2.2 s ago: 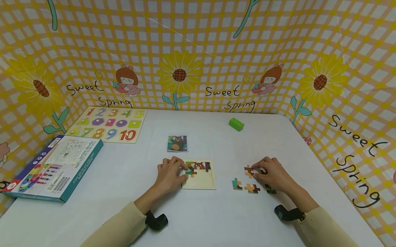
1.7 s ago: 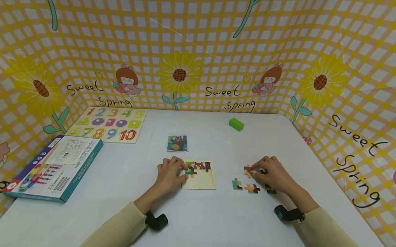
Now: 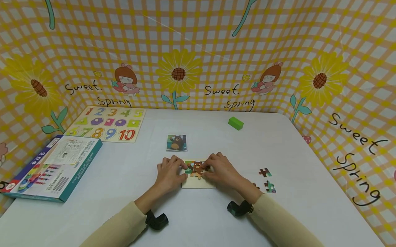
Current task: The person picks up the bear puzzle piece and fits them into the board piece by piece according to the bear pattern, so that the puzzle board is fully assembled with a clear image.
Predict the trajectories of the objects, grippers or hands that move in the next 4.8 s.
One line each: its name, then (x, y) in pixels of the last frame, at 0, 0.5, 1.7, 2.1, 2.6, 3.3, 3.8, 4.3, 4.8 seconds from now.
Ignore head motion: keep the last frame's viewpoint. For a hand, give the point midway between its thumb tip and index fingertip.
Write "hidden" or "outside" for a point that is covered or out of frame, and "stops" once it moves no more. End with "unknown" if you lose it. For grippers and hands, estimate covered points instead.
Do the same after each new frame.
right hand: (213, 171) (212, 171) (212, 171) (212, 172) (217, 170) (263, 166) (274, 170) (277, 171) (277, 171)

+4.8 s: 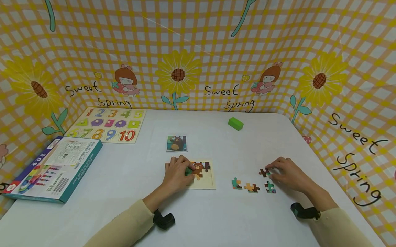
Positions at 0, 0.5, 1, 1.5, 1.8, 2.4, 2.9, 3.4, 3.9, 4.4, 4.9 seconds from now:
dark brown and teal edge puzzle piece: (265, 173) (260, 170) (237, 169) (215, 170) (208, 171) stops
left hand: (204, 172) (205, 172) (205, 172) (205, 172) (205, 172) (205, 172) (209, 171) (214, 172) (214, 172) (203, 172) (196, 179)
right hand: (278, 172) (273, 171) (251, 170) (230, 170) (223, 171) stops

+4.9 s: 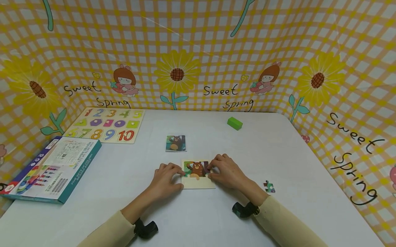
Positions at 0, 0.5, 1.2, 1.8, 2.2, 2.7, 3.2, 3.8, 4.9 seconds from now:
teal and orange corner puzzle piece: hidden hidden (236, 183) (236, 183) (236, 183) (227, 181) (206, 179) (191, 179) (189, 180)
right hand: (219, 172) (223, 171) (248, 182) (249, 184) (249, 184) (241, 181) (220, 179) (206, 180) (203, 180)

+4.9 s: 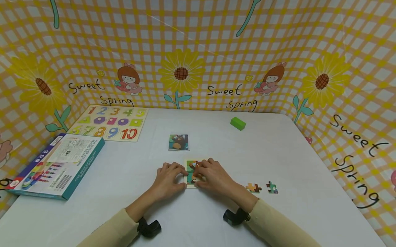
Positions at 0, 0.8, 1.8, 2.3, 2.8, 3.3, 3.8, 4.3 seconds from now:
orange and brown bear belly puzzle piece: (254, 188) (254, 188) (254, 188) (254, 188) (253, 189) (254, 188) (254, 188) (237, 184)
right hand: (206, 179) (205, 180) (221, 180) (250, 184) (263, 188) (267, 188) (266, 188) (251, 183)

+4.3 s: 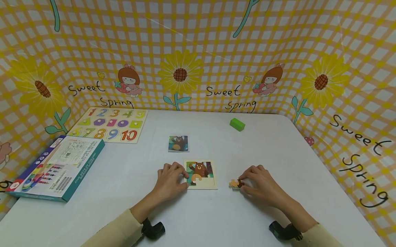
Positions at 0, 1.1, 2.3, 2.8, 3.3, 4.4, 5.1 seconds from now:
orange and brown bear belly puzzle piece: (236, 185) (200, 179) stops
left hand: (198, 180) (198, 180) (203, 180) stops
right hand: (250, 183) (217, 180) (215, 181) (215, 181) (215, 180) (237, 179) (275, 187)

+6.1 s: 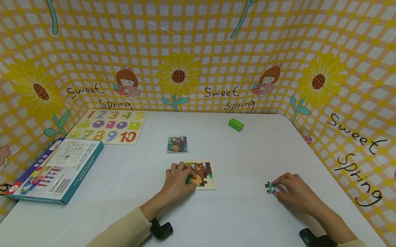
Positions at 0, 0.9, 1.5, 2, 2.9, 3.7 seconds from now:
green and purple corner puzzle piece: (271, 188) (236, 182) (214, 181) (210, 181) stops
left hand: (205, 181) (205, 181) (205, 181) (205, 181) (215, 181) (215, 181)
right hand: (282, 189) (249, 182) (227, 181) (223, 181) stops

